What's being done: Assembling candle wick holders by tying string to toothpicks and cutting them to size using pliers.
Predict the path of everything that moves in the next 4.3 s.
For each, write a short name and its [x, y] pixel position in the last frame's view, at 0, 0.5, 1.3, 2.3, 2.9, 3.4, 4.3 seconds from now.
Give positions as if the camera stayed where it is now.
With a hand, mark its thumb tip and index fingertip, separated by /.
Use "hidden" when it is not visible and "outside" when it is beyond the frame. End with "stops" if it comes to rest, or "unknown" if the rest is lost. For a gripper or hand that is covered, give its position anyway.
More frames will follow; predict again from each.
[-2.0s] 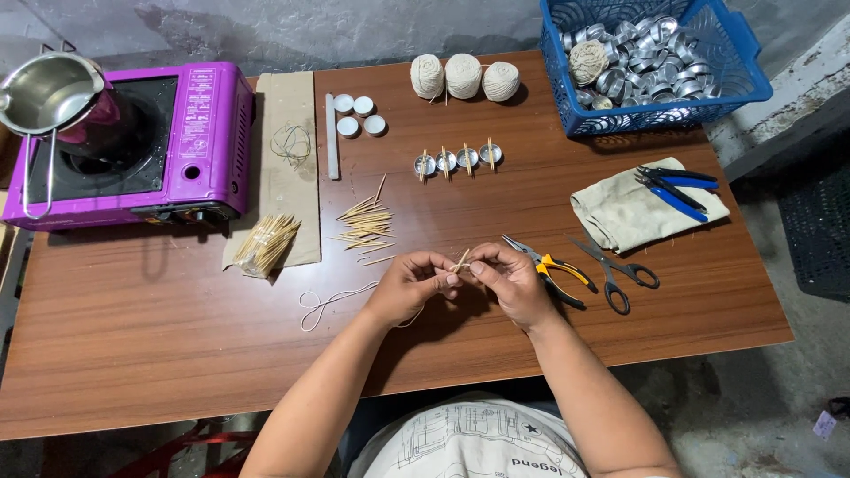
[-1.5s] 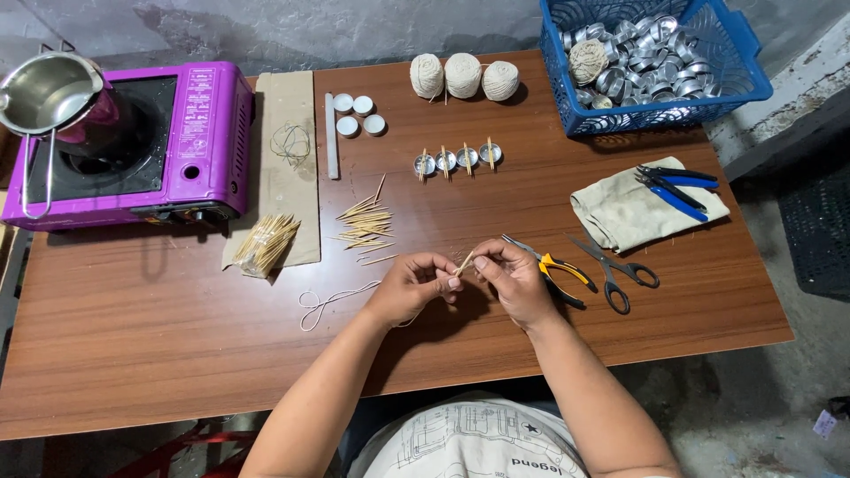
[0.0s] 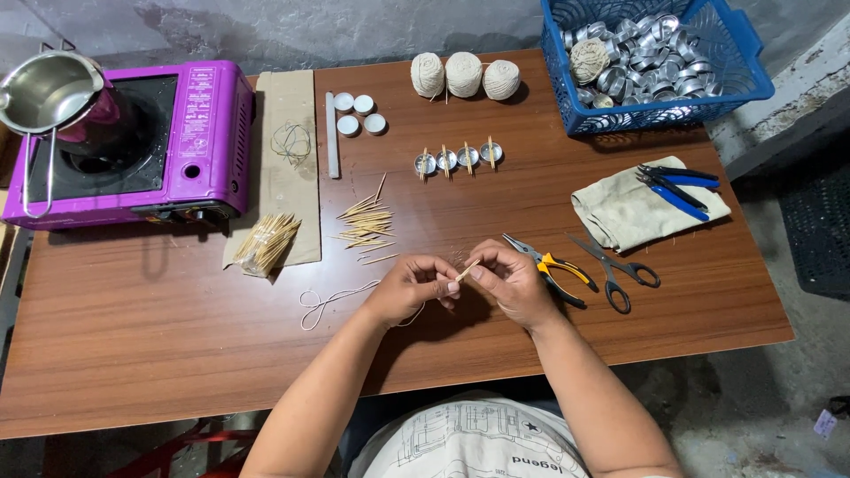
left hand: [460, 287]/[461, 279] [463, 284]/[460, 270] [460, 272]/[459, 266] [462, 271]/[461, 265] [459, 270]/[462, 259] [452, 266]/[456, 255] [449, 272]/[452, 262]
right hand: [469, 267]/[465, 265] [467, 265]/[465, 265] [462, 265]/[460, 263] [467, 261]/[463, 261] [468, 261]/[466, 263] [479, 257]/[471, 248] [571, 285]/[566, 292]

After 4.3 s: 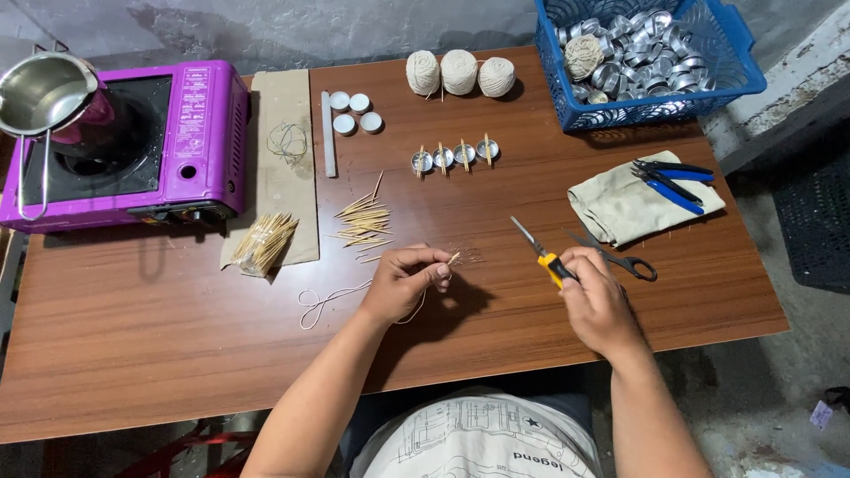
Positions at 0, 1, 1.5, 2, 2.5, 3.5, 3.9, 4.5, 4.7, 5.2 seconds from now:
yellow-handled needle-nose pliers: [550, 263] [508, 320] [507, 320] [504, 318] [493, 318] [484, 317] [481, 319] [476, 323] [477, 322] [479, 316]
pair of wooden toothpicks: [450, 260] [456, 294] [457, 295] [457, 294] [454, 288] [450, 287] [447, 292] [449, 286] [444, 280] [434, 283]
left hand: [447, 267]/[450, 257] [452, 303]/[459, 293] [453, 303]/[459, 294] [453, 302]/[460, 293] [453, 295]/[456, 286] [454, 295]/[452, 286] [450, 295]/[448, 288] [437, 284]/[449, 282] [442, 289]/[449, 263] [429, 280]/[429, 273]
right hand: [568, 279]/[563, 285] [542, 327]/[542, 337] [540, 327]/[541, 337] [520, 316]/[528, 334] [505, 308]/[508, 330] [494, 298]/[494, 326] [489, 302]/[490, 328] [481, 307]/[490, 332] [481, 308]/[490, 332] [486, 301]/[492, 327]

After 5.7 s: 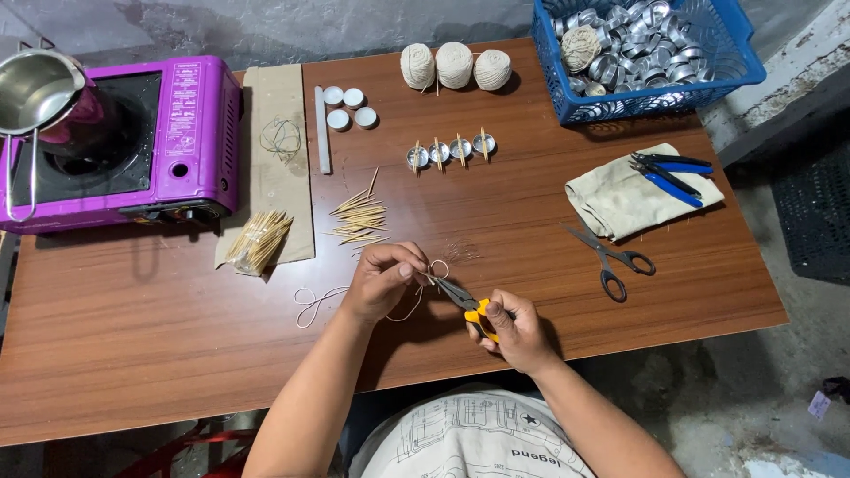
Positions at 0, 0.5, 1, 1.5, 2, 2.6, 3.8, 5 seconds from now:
yellow-handled needle-nose pliers: [477, 311] [477, 304] [484, 300] [472, 308] [471, 310] [476, 305] [480, 305] [542, 258]
pair of wooden toothpicks: [430, 278] [431, 268] [453, 263] [448, 271] [432, 275] [439, 267] [444, 268] [439, 252]
left hand: [413, 272]/[424, 268] [420, 250]/[424, 256] [449, 276]/[450, 275] [410, 256]/[452, 258] [385, 256]/[417, 260] [404, 255]/[446, 284] [424, 263]/[438, 256] [440, 266]/[438, 249]
right hand: [483, 297]/[489, 323] [486, 289]/[486, 318] [499, 285]/[494, 313] [478, 298]/[481, 325] [479, 302]/[482, 327] [483, 295]/[485, 326] [487, 295]/[486, 324] [529, 268]/[552, 274]

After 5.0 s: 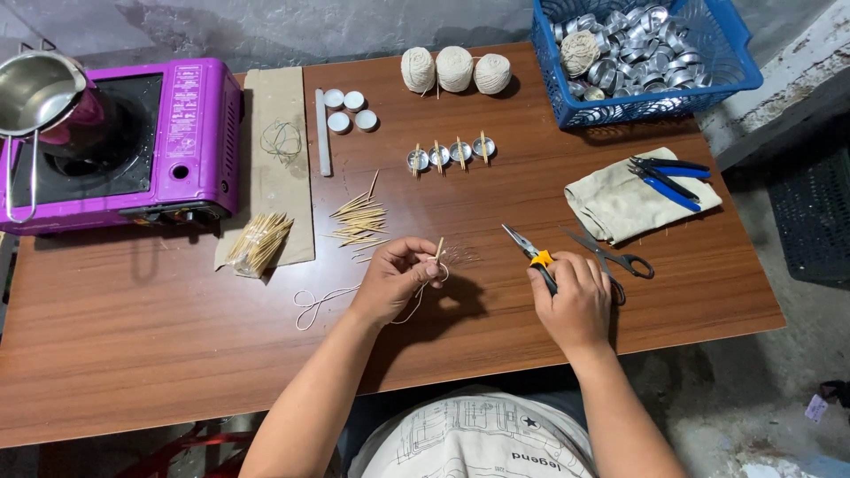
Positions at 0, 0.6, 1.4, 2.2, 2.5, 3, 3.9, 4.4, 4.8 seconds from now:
pair of wooden toothpicks: [438, 254] [450, 260] [467, 277] [469, 273] [468, 273] [469, 268] [467, 271] [474, 278] [475, 282]
left hand: [440, 268]/[437, 251] [447, 278]/[443, 259] [467, 298]/[467, 276] [469, 291]/[470, 273] [475, 290]/[473, 277] [477, 287]/[474, 273] [467, 284]/[468, 274] [470, 293]/[473, 277] [470, 298]/[461, 269]
right hand: [528, 270]/[551, 276] [516, 276]/[535, 269] [477, 279]/[475, 277] [472, 283]/[474, 277] [473, 285]/[473, 282] [475, 278]/[475, 272] [469, 285]/[463, 278] [474, 280]/[474, 274] [472, 285]/[479, 278]

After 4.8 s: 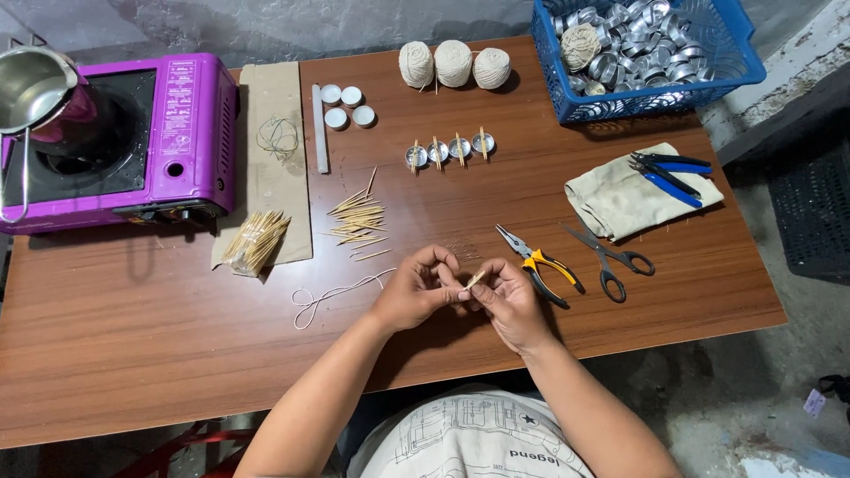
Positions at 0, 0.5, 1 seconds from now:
right hand: [471, 284]/[478, 276] [472, 296]/[463, 290] [470, 292]/[464, 296]

